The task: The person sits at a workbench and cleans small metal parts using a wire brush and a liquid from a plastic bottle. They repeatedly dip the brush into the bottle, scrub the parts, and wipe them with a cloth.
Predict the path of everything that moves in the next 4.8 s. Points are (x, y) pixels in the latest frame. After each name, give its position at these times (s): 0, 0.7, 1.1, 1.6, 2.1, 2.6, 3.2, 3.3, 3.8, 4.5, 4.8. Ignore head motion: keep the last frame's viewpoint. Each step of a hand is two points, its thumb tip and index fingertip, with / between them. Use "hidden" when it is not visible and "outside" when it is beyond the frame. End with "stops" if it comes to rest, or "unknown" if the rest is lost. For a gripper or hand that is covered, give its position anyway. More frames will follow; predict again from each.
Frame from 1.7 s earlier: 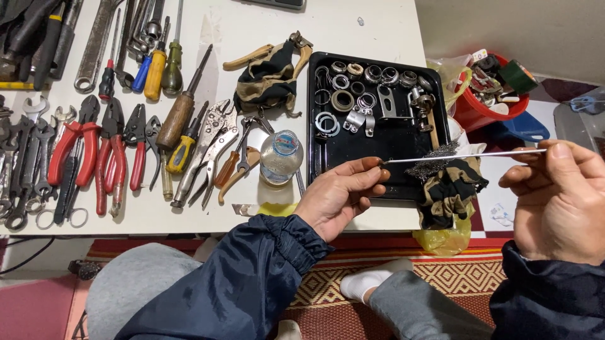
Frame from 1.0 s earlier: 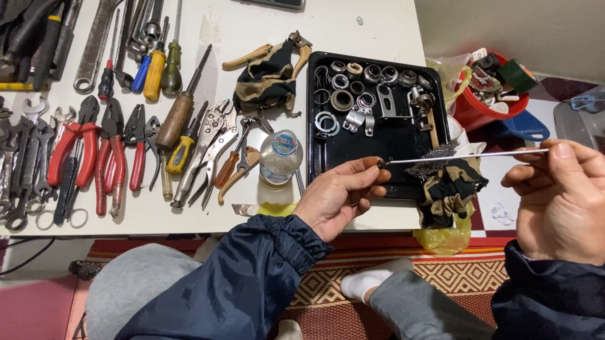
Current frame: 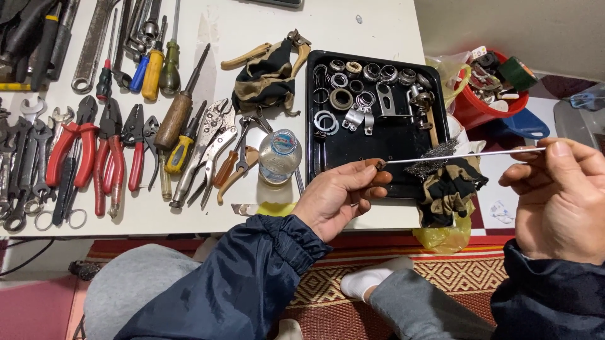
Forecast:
thin metal rod: (466, 156) (463, 156) (468, 154) (396, 124) (275, 137) (266, 141) (346, 118) (348, 120) (357, 121) (467, 149) (462, 156)
small dark metal screw: (380, 165) (379, 167) (378, 165) hidden hidden hidden hidden hidden hidden (363, 158) (369, 160)
left hand: (369, 171)/(378, 165) (371, 172)/(383, 160) (369, 170)/(379, 158) (366, 172)/(374, 164) (359, 175)/(367, 165) (352, 175)/(360, 166) (350, 175)/(355, 165) (352, 176)/(355, 166) (346, 173)/(352, 164) (356, 167)/(364, 151) (365, 170)/(372, 152)
right hand: (565, 145)/(555, 143) (562, 147)/(555, 141) (568, 146)/(558, 141) (508, 112)/(493, 98) (296, 126)/(293, 113) (281, 137)/(279, 123) (419, 101)/(413, 90) (421, 100)/(419, 94) (442, 98)/(440, 97) (585, 145)/(563, 142) (576, 151)/(561, 149)

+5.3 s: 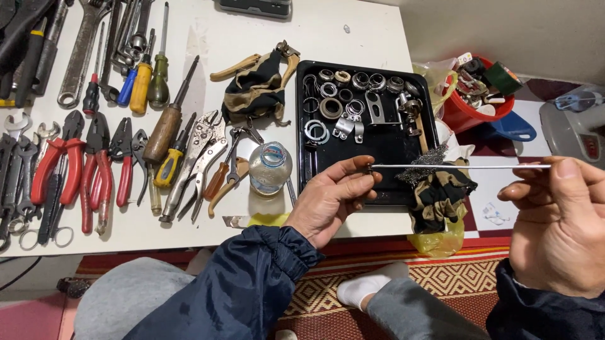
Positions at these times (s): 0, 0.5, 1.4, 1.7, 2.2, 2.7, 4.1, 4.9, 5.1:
thin metal rod: (459, 167) (458, 169) (455, 170) (452, 171) (458, 169) (459, 169) (489, 178) (505, 177) (497, 182)
left hand: (366, 179)/(370, 161) (363, 178)/(371, 161) (363, 180)/(371, 159) (363, 179)/(368, 162) (360, 176)/(368, 166) (361, 177)/(368, 171) (359, 165)/(356, 159) (402, 168)/(404, 168) (395, 179)/(399, 178)
right hand: (571, 164)/(559, 163) (569, 165)/(557, 163) (565, 165)/(549, 164) (563, 166)/(550, 165) (567, 166)/(551, 164) (564, 165)/(550, 163) (565, 188)/(561, 184) (590, 192)/(587, 187) (595, 194)/(589, 190)

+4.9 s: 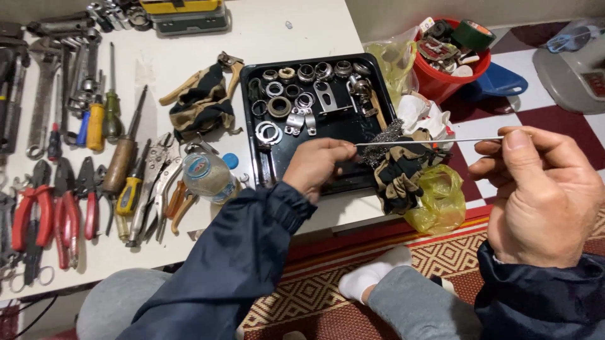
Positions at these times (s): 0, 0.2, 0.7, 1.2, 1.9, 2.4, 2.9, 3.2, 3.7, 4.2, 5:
thin metal rod: (433, 141) (425, 146) (407, 159) (416, 161) (416, 165) (419, 163) (420, 162) (419, 147) (343, 167) (356, 159) (349, 159)
small dark metal screw: hidden (342, 168) (323, 177) (330, 183) (332, 183) (326, 178) (327, 180) hidden hidden hidden hidden
left hand: (349, 152)/(354, 152) (333, 166)/(341, 164) (313, 178)/(325, 171) (319, 189)/(328, 176) (323, 190)/(334, 178) (317, 179)/(333, 182) (318, 177)/(332, 185) (316, 177)/(324, 173) (311, 168)/(315, 156) (320, 162)/(326, 157) (389, 181)/(379, 165)
right hand: (515, 138)/(514, 133) (517, 139)/(514, 136) (490, 147)/(485, 145) (492, 145)/(491, 136) (493, 148)/(494, 145) (502, 151)/(496, 142) (507, 149)/(498, 140) (494, 144)/(493, 135) (339, 199)/(330, 193) (347, 195)/(336, 189) (415, 181)/(434, 165)

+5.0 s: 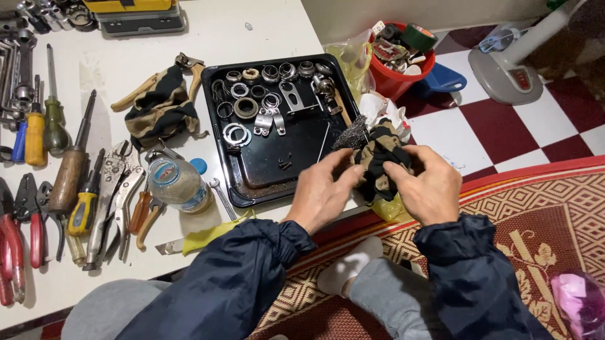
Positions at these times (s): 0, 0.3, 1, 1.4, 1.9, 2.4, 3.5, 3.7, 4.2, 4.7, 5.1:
camouflage cloth strip: (382, 165) (396, 153) (383, 178) (391, 179) (407, 182) (398, 179) (364, 172) (349, 185) (376, 174) stops
left hand: (362, 169)/(352, 155) (388, 158)/(393, 164) (385, 173)/(385, 181) (383, 177)/(385, 174) (345, 153)/(380, 179) (339, 156)/(353, 167) (294, 297)/(293, 270) (245, 295)/(241, 264) (264, 296)/(264, 273) (314, 293)/(311, 275) (346, 281)/(342, 261)
right hand: (386, 169)/(402, 152) (399, 174)/(404, 154) (393, 190)/(400, 170) (397, 187)/(401, 169) (418, 176)/(423, 165) (402, 169)/(416, 156) (354, 195)/(367, 168) (349, 184)/(363, 161) (405, 174)/(408, 158) (392, 169)/(398, 157) (417, 167)/(416, 151)

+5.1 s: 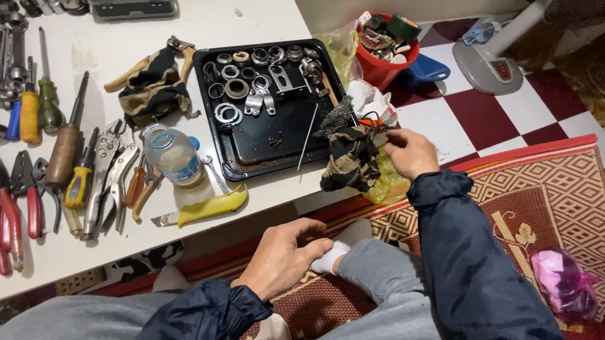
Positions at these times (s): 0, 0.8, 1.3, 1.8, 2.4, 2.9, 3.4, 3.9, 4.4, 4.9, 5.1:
thin metal rod: (307, 138) (307, 138) (307, 138) (307, 138) (307, 138) (307, 138) (307, 138) (307, 138) (306, 135) (342, 133) (357, 154)
camouflage cloth strip: (351, 159) (353, 159) (364, 154) (392, 128) (378, 156) (362, 170) (347, 175) (306, 201) (293, 209) (275, 216) (268, 199)
left hand: (324, 246)/(321, 233) (349, 232)/(345, 221) (368, 196)/(364, 180) (393, 141)/(393, 113) (385, 149)/(376, 147) (366, 145)/(361, 139) (347, 158)/(344, 154) (304, 194)/(306, 195) (282, 196)/(286, 193) (267, 189)/(273, 180) (266, 187)/(275, 179)
right hand: (390, 149)/(389, 135) (378, 152)/(378, 152) (398, 136)/(400, 124) (397, 133)/(401, 110) (394, 126)/(401, 105) (369, 153)/(369, 139) (358, 166)/(354, 155) (308, 173)/(296, 164) (292, 172)/(292, 174) (362, 119)/(364, 111) (404, 134)/(392, 133)

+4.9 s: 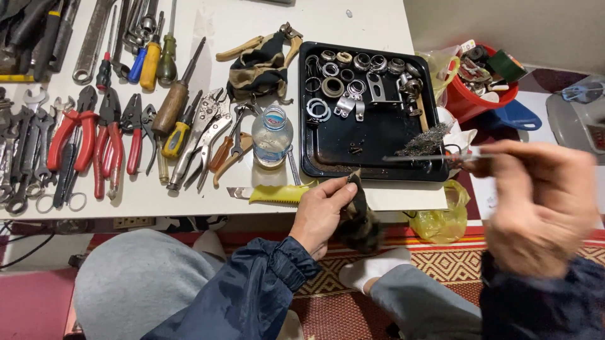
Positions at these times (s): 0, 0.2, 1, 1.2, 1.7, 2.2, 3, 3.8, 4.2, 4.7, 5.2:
thin metal rod: (444, 158) (453, 183) (405, 185) (408, 183) (385, 187) (364, 186) (363, 174) (355, 168) (356, 157) (357, 131) (365, 140)
camouflage cloth strip: (357, 219) (355, 201) (351, 202) (348, 201) (344, 196) (341, 190) (336, 185) (333, 178) (332, 192) (317, 204) (317, 206)
clear plastic bottle: (271, 137) (271, 137) (271, 137) (271, 137) (271, 137) (271, 137) (271, 137) (271, 137) (271, 137) (287, 132) (298, 140)
left hand: (352, 190)/(355, 182) (351, 188)/(357, 181) (345, 178)/(355, 172) (345, 179)/(355, 173) (342, 173)/(351, 168) (331, 165)/(345, 166) (330, 167)/(343, 167) (325, 163)/(332, 167) (315, 175)/(304, 159) (305, 156)/(262, 111) (280, 163)/(286, 113)
right hand: (504, 156)/(513, 148) (556, 186)/(535, 179) (458, 213)/(458, 198) (458, 206)/(467, 186) (429, 223)/(420, 214) (381, 209)/(376, 188) (356, 192)/(356, 176) (339, 188)/(341, 182) (349, 178)/(349, 171) (352, 147)/(354, 142) (368, 144)/(378, 147)

